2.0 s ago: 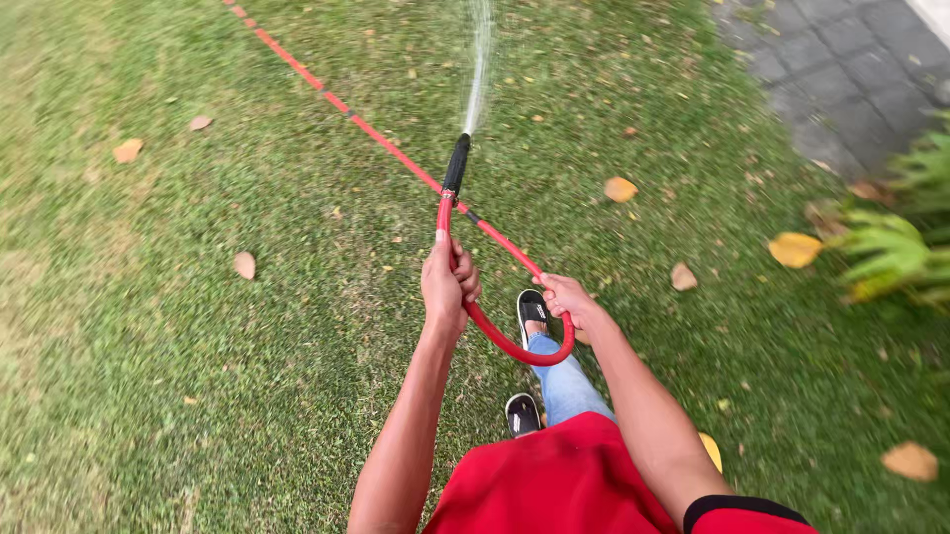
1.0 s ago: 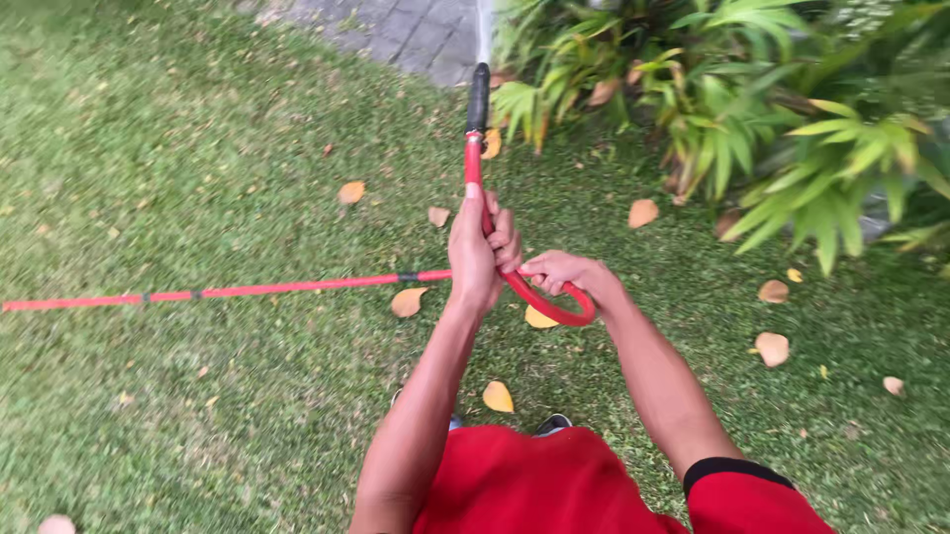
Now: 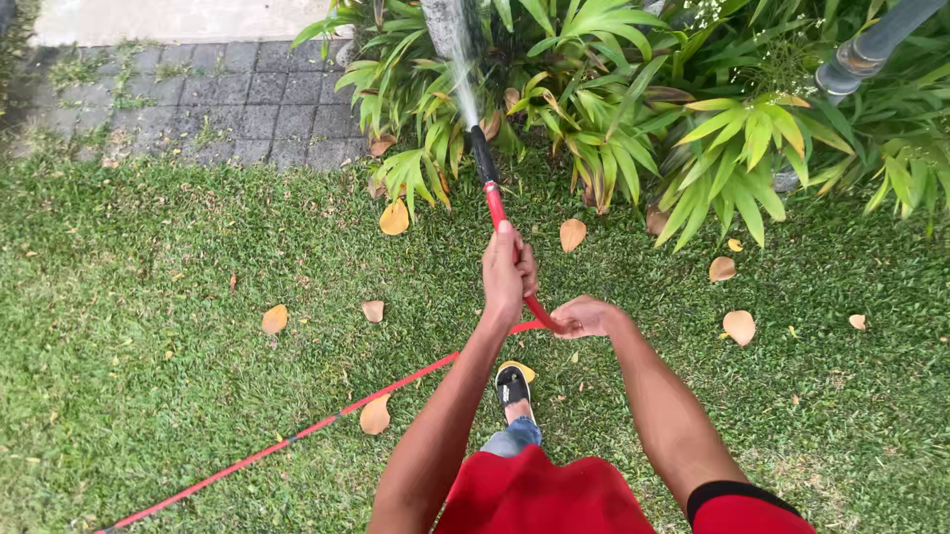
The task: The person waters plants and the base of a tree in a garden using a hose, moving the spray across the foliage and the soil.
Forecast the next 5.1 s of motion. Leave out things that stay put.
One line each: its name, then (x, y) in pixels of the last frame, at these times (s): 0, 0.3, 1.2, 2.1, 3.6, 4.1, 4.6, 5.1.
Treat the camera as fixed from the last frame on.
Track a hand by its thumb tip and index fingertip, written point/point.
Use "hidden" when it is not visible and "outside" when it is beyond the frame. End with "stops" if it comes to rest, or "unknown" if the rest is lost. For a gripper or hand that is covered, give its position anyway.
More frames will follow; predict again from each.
red garden hose with black nozzle: (494, 205) (506, 186) (575, 139) (490, 134) (513, 94) (560, 104) (571, 110) (561, 149)
left hand: (501, 227)/(518, 249) (513, 198)/(521, 215) (514, 145)/(511, 150) (434, 137)/(441, 140) (450, 97)/(457, 103) (468, 89)/(474, 95) (497, 87)/(503, 93) (505, 100)/(512, 106)
right hand: (552, 316)/(548, 322) (537, 226)/(530, 229) (572, 111)/(567, 121) (480, 109)/(479, 120) (511, 71)/(507, 79) (570, 77)/(562, 86) (577, 87)/(571, 95) (564, 130)/(558, 140)

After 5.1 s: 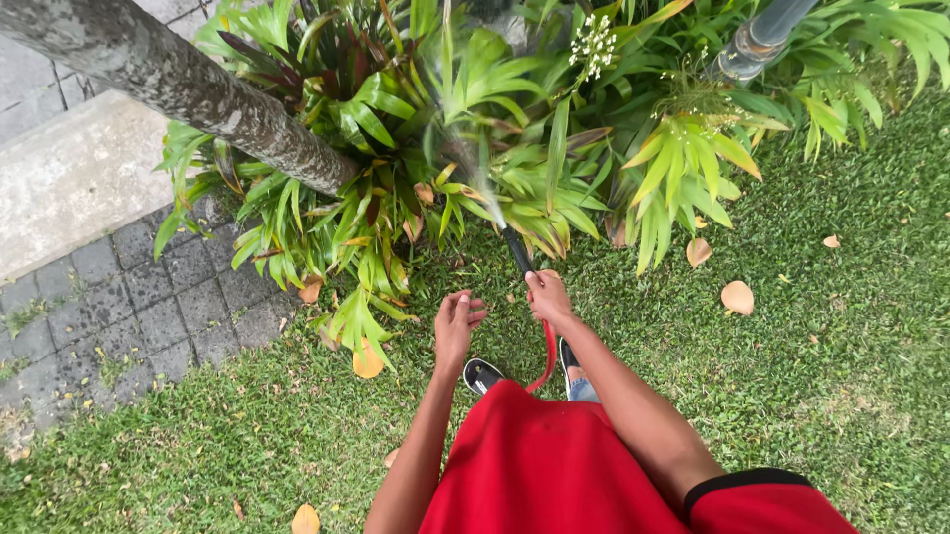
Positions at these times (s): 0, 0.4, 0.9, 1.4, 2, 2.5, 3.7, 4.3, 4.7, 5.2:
red garden hose with black nozzle: (536, 295) (531, 320) (564, 318) (535, 334) (505, 296) (478, 295) (543, 263) (578, 288) (578, 307) (582, 320)
left hand: (462, 298)/(469, 292) (460, 309)/(466, 305) (456, 318)/(461, 313) (436, 331)/(442, 326) (438, 319)/(445, 315) (426, 325)/(434, 318) (456, 308)/(464, 301) (464, 312)/(471, 306) (487, 306)/(494, 302) (482, 313)/(490, 309)
right hand: (529, 275)/(526, 283) (520, 302)/(520, 312) (558, 290)/(552, 299) (522, 311)/(525, 328) (497, 274)/(496, 284) (462, 270)/(463, 281) (535, 240)/(532, 244) (578, 260)/(575, 269) (576, 282)/(574, 291) (579, 296)/(579, 304)

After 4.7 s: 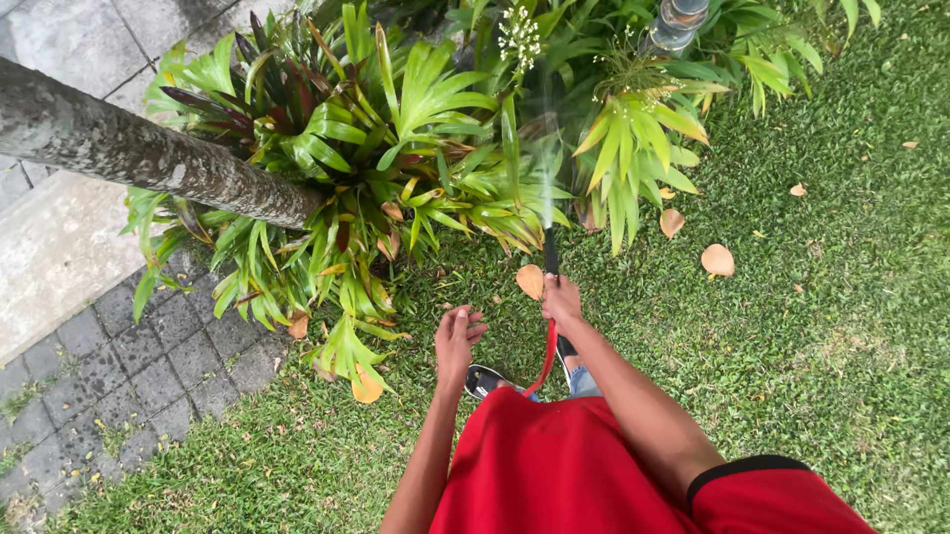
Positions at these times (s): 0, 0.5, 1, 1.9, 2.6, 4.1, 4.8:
red garden hose with black nozzle: (552, 298) (559, 311) (564, 320) (567, 266) (581, 257) (557, 288) (516, 325)
left hand: (459, 313)/(468, 307) (457, 320)/(465, 315) (453, 326)/(461, 320) (451, 312)/(460, 306) (460, 303)/(468, 298) (451, 317)/(459, 311) (429, 329)/(437, 323)
right hand: (547, 275)/(546, 283) (552, 287)/(554, 296) (552, 292)/(553, 302) (564, 238)/(563, 243) (578, 230)/(577, 225) (551, 262)/(552, 272) (500, 310)/(506, 320)

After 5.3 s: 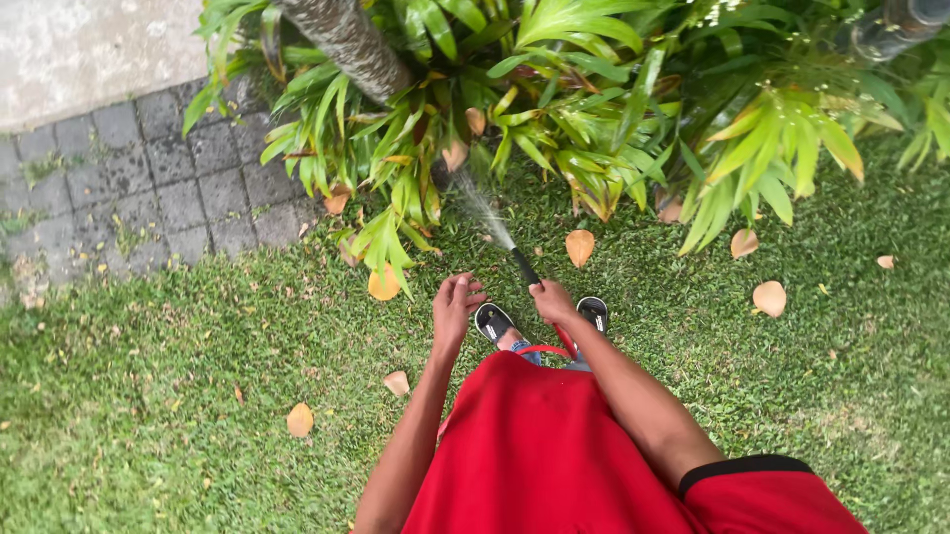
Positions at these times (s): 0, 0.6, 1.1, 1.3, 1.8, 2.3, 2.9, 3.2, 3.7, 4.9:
red garden hose with black nozzle: (546, 304) (529, 303) (494, 291) (478, 281) (467, 289) (443, 281) (528, 277) (523, 267) (515, 240) (548, 273)
left hand: (461, 279)/(470, 275) (433, 296)/(444, 290) (429, 296)/(438, 290) (422, 298)/(431, 291) (412, 305)/(421, 297) (414, 301)/(424, 293) (422, 295)/(432, 289) (440, 285)/(449, 279) (441, 286)/(451, 280) (463, 286)/(471, 281)
right hand: (531, 281)/(533, 293) (510, 285)/(515, 298) (475, 277)/(481, 287) (457, 265)/(463, 276) (447, 274)/(453, 283) (420, 264)/(425, 272) (511, 255)/(515, 266) (508, 244)/(511, 254) (498, 215)/(499, 222) (535, 250)/(536, 261)

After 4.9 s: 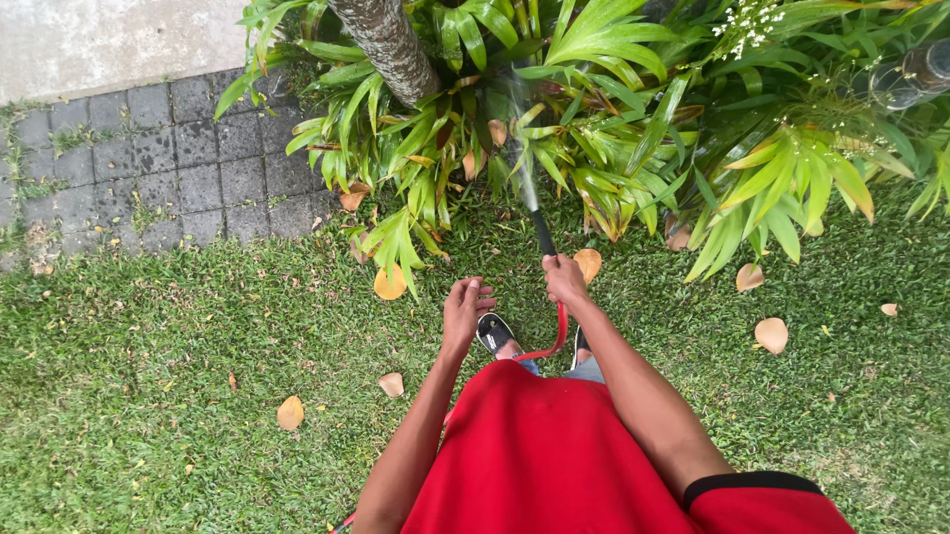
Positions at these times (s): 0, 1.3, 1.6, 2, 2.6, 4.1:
red garden hose with black nozzle: (557, 280) (627, 264) (658, 238) (731, 236) (769, 291) outside
left hand: (473, 283)/(481, 279) (592, 315)/(577, 306) (630, 340)/(611, 313) (589, 325)/(579, 303) (589, 362)/(593, 338) outside
right hand: (546, 257)/(546, 267) (621, 234)/(620, 245) (661, 203)/(656, 213) (759, 203)/(746, 211) (784, 261)/(774, 270) outside

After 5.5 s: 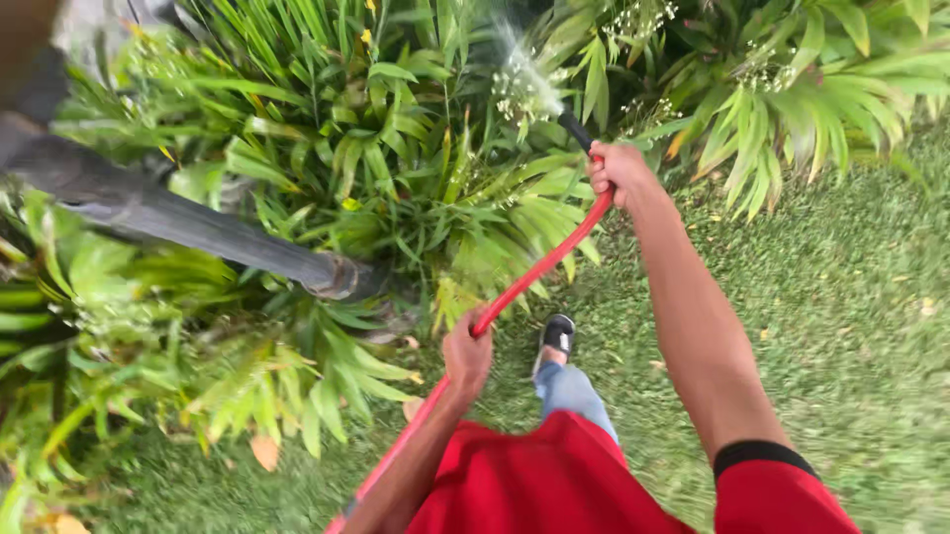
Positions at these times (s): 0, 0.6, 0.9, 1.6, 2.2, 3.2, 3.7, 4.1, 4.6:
red garden hose with black nozzle: (603, 175) (627, 85) (534, 139) (458, 231) (439, 272) (482, 290) (468, 303) (475, 308) (505, 294)
left hand: (487, 318)/(481, 304) (545, 255)/(543, 241) (505, 294)/(496, 278) (436, 311)/(424, 302) (409, 351)/(401, 338) (414, 354)/(409, 341) (423, 358)/(418, 344) (435, 354)/(426, 343) (488, 336)/(478, 329)
right hand: (594, 140)/(597, 152) (614, 63)/(619, 75) (516, 118)/(520, 124) (435, 212)/(433, 215) (416, 258)/(414, 259) (464, 271)/(467, 268) (449, 285)/(450, 287) (453, 294)/(454, 301) (485, 277)/(488, 286)

